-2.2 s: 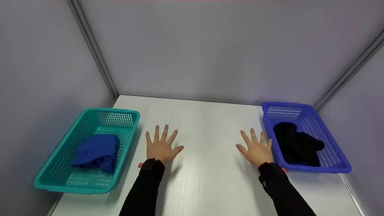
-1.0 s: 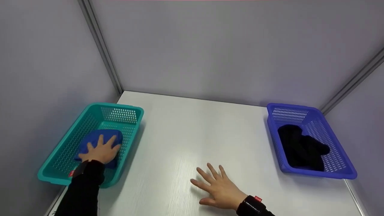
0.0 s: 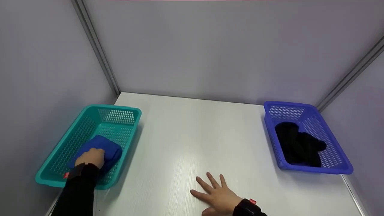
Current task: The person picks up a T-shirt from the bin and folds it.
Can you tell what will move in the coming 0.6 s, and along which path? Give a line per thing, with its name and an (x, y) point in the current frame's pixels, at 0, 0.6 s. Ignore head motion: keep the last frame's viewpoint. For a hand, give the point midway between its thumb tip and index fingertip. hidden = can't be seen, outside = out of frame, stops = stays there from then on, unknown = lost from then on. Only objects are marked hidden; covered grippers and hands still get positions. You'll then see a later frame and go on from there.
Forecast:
blue T-shirt: (107, 126) (119, 89)

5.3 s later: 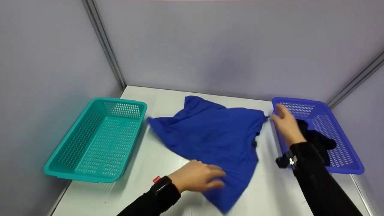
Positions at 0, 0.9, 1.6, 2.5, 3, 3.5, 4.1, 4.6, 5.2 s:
blue T-shirt: hidden (212, 139) (213, 138) (214, 141) (214, 140) (214, 138) (217, 152) (216, 147) (216, 146)

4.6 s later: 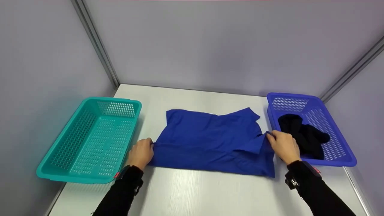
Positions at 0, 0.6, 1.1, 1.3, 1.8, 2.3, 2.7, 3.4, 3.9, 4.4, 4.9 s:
blue T-shirt: (212, 144) (212, 143) (210, 141) (211, 142) (211, 147) (210, 149) (210, 151) (209, 160) (209, 163) (211, 165) (214, 165)
left hand: (151, 147) (157, 145) (166, 155) (161, 147) (161, 150) (163, 140) (160, 143) (162, 138) (173, 141) (177, 151) (181, 158)
right hand: (269, 138) (261, 146) (243, 151) (242, 156) (243, 158) (242, 160) (243, 161) (241, 154) (243, 159) (242, 154) (241, 142)

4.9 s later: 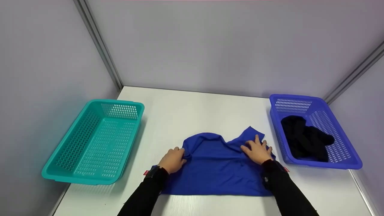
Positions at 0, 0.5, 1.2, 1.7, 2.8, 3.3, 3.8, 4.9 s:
blue T-shirt: (217, 167) (217, 167) (215, 167) (213, 167) (214, 155) (214, 168) (213, 164) (215, 148)
left hand: (183, 160) (183, 158) (177, 147) (175, 144) (161, 125) (154, 150) (174, 167) (211, 187)
right hand: (244, 144) (249, 141) (247, 142) (246, 152) (263, 121) (270, 179) (256, 176) (223, 142)

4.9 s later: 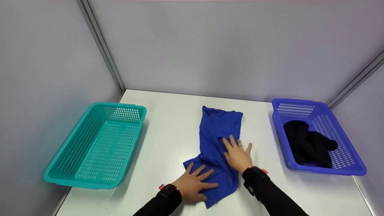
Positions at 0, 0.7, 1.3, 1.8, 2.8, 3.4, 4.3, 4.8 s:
blue T-shirt: (217, 152) (220, 138) (219, 141) (218, 134) (220, 153) (220, 151) (219, 143) (220, 172)
left hand: (213, 192) (203, 166) (196, 172) (199, 166) (207, 159) (204, 152) (197, 164) (197, 154)
right hand: (224, 146) (220, 175) (229, 179) (237, 169) (238, 161) (239, 157) (246, 165) (245, 160)

